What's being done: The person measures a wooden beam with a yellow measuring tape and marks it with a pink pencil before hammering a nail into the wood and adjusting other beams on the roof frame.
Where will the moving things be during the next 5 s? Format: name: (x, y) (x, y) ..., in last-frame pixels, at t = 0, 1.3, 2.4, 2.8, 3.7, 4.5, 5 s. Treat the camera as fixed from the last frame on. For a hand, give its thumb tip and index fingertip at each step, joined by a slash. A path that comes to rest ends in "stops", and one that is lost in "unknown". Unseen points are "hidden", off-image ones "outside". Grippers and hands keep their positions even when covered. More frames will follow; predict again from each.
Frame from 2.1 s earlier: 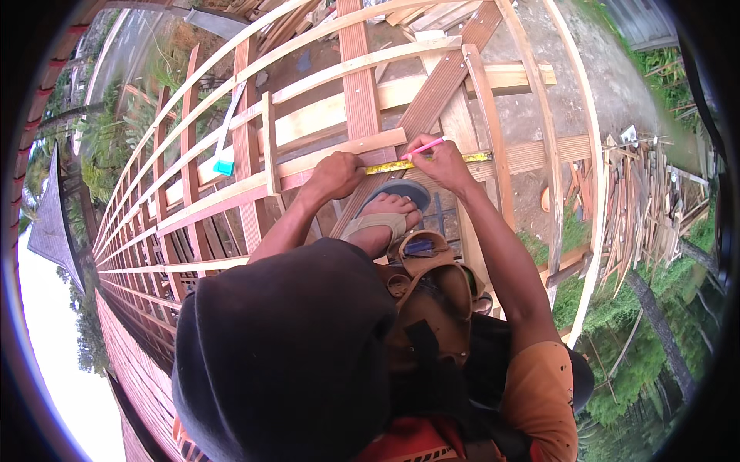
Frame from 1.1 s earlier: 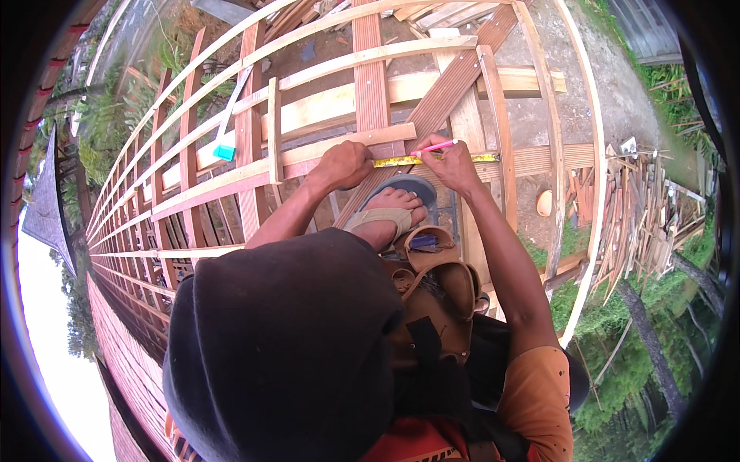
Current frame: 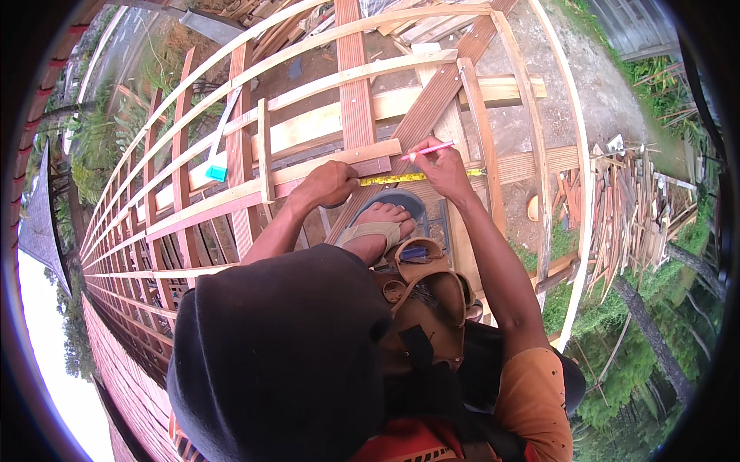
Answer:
yellow measuring tape: (384, 180) (321, 195) (349, 216) (343, 217) hidden (443, 275) (436, 322)
pink pencil: (429, 150) (578, 104) (531, 91) (536, 96) hidden hidden hidden
left hand: (362, 182)/(358, 181) (324, 179)/(331, 190) (351, 199)/(363, 208) (342, 197)/(357, 207) (441, 335)/(460, 332) (483, 309)/(478, 238) (420, 326)/(445, 314)
right hand: (414, 154)/(415, 154) (568, 91)/(557, 86) (513, 82)/(506, 79) (517, 84)/(509, 82) unknown

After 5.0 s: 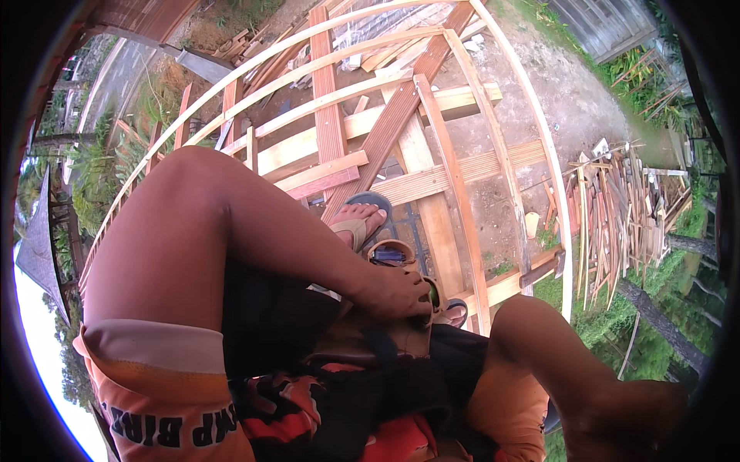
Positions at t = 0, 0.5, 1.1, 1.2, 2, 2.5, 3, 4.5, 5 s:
hatchet hammer with wooden handle: (540, 271) (540, 271) (540, 271) (540, 271) (540, 271) (540, 271) (540, 271) (484, 171) (373, 179)
thin white string: hidden hidden hidden hidden hidden hidden (398, 216) (389, 232) hidden
metal nail: hidden hidden hidden hidden (433, 88) (424, 127) (361, 147) (362, 170) (359, 166)
left hand: (397, 318)/(423, 306) (424, 128)/(423, 118) (427, 183)/(431, 180) (441, 179)/(439, 180) (432, 139)/(426, 149) (409, 145)/(418, 138) (361, 148)/(363, 146) (365, 169)/(363, 165) (368, 173)/(369, 166)

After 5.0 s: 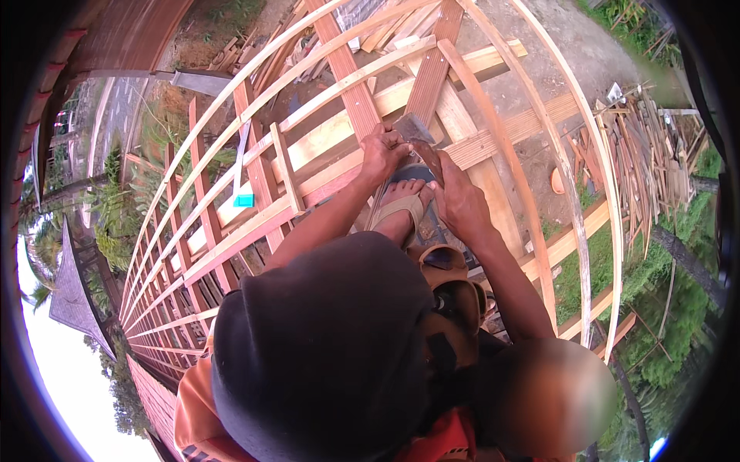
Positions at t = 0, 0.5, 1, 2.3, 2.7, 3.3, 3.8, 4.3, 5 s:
hatchet hammer with wooden handle: (425, 152) (422, 149) (421, 153) (450, 141) (455, 116) (604, 267) (591, 275) (560, 251) (578, 268)
thin white string: hidden hidden hidden (429, 165) (429, 165) (475, 241) (494, 259) (478, 253) (501, 254)
left hand: (411, 148)/(411, 140) (410, 149)/(409, 143) (410, 148)/(407, 143) (386, 143)/(393, 129) (386, 141)/(391, 127) (474, 244)/(471, 243) (482, 248)/(479, 250) (469, 246)/(465, 252) (490, 249)/(485, 254)
right hand: (439, 186)/(446, 153) (437, 185)/(446, 154) (437, 184)/(445, 154) (439, 175)/(456, 139) (455, 163)/(474, 122) (578, 296)/(587, 288) (569, 306)/(580, 305) (544, 291)/(558, 278) (555, 306)/(570, 298)

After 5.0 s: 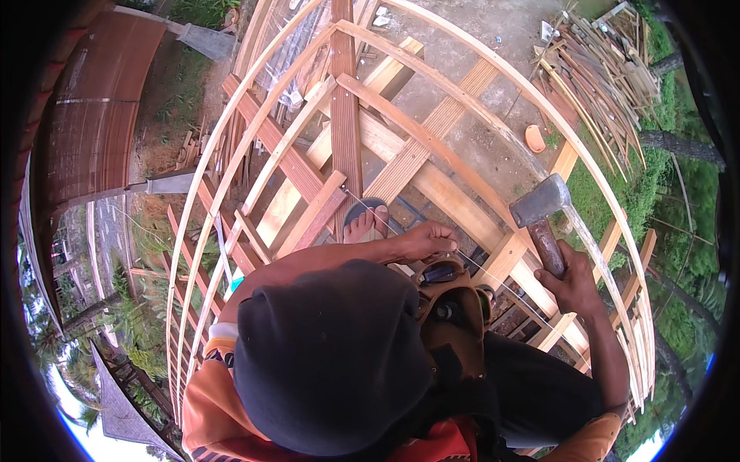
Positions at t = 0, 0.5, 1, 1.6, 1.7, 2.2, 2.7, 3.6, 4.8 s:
hatchet hammer with wooden handle: (543, 231) (366, 163) (362, 184) (562, 247) (565, 264) (566, 337) (643, 393) outside outside
thin white string: (459, 252) (383, 227) (384, 224) (469, 246) (508, 262) (579, 387) (628, 368) (579, 364) (588, 430)
left hand: (456, 249)/(455, 255) (453, 255)/(448, 261) (457, 258)/(455, 261) (465, 244)/(468, 234) (456, 234)/(464, 224) (444, 229)/(442, 221) (498, 217)/(490, 215) (441, 286)/(466, 260) (579, 393)/(576, 382)
right hand: (539, 277)/(553, 261) (380, 192)/(388, 174) (384, 205)/(392, 194) (552, 289)/(549, 260) (553, 300)/(555, 278) (541, 343)/(551, 340) (621, 413)/(617, 402) outside outside

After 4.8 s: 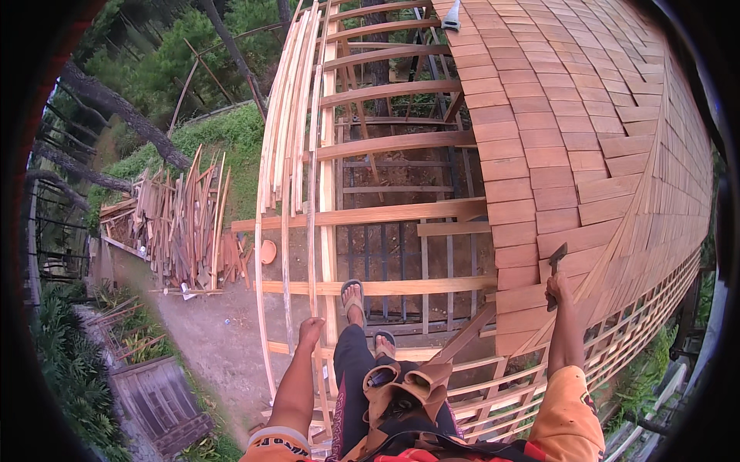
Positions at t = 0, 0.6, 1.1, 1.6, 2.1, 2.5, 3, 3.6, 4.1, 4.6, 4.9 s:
hatchet hammer with wooden handle: (555, 270) (543, 290) (517, 302) (486, 210) (433, 139) (405, 93) (414, 58) (435, 26) (433, 18) outside outside
thin white string: (317, 277) (306, 238) hidden hidden hidden hidden hidden hidden hidden hidden hidden
left hand: (312, 322)/(312, 323) (307, 262)/(308, 266) (292, 209)/(293, 216) (292, 158)/(292, 165) (287, 125)/(289, 129) (279, 97)/(279, 103) (285, 82)/(284, 88) (299, 56)/(298, 62) (308, 40)/(310, 43) (309, 29)/(310, 34) (311, 23)/(309, 32)
right hand: (529, 290)/(534, 288) (529, 309)/(533, 303) (515, 316)/(520, 315) (487, 220)/(490, 222) (433, 142)/(442, 142) (402, 93)/(411, 99) (405, 61)/(417, 66) (430, 26)/(435, 32) (425, 18)/(430, 23) outside outside

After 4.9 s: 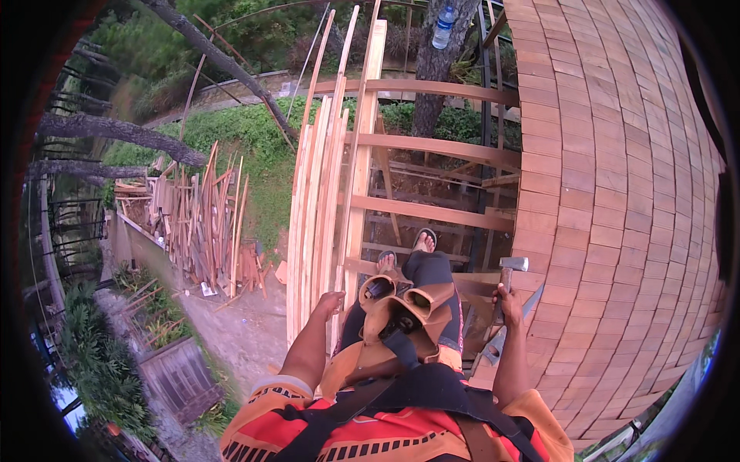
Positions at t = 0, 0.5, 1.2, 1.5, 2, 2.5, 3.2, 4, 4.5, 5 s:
hatchet hammer with wooden handle: (508, 282) (561, 223) (560, 181) (537, 163) (450, 99) (396, 80) (378, 55) (378, 70) stops
left hand: (344, 291)/(344, 295) (363, 269)/(362, 274) (371, 207)/(367, 213) (374, 201)/(372, 207) (367, 177)/(366, 181) (370, 159)/(367, 162) (374, 146)/(369, 148) (379, 172)/(372, 175) (361, 158)/(356, 160) (390, 141)/(385, 148)
right hand: (501, 283)/(498, 291) (555, 229)/(555, 233) (556, 185)/(558, 190) (534, 167)/(538, 173) (446, 106)/(452, 110) (394, 84)/(397, 88) (382, 64)/(383, 65) (373, 80)/(381, 80) (406, 41)/(395, 35) unknown

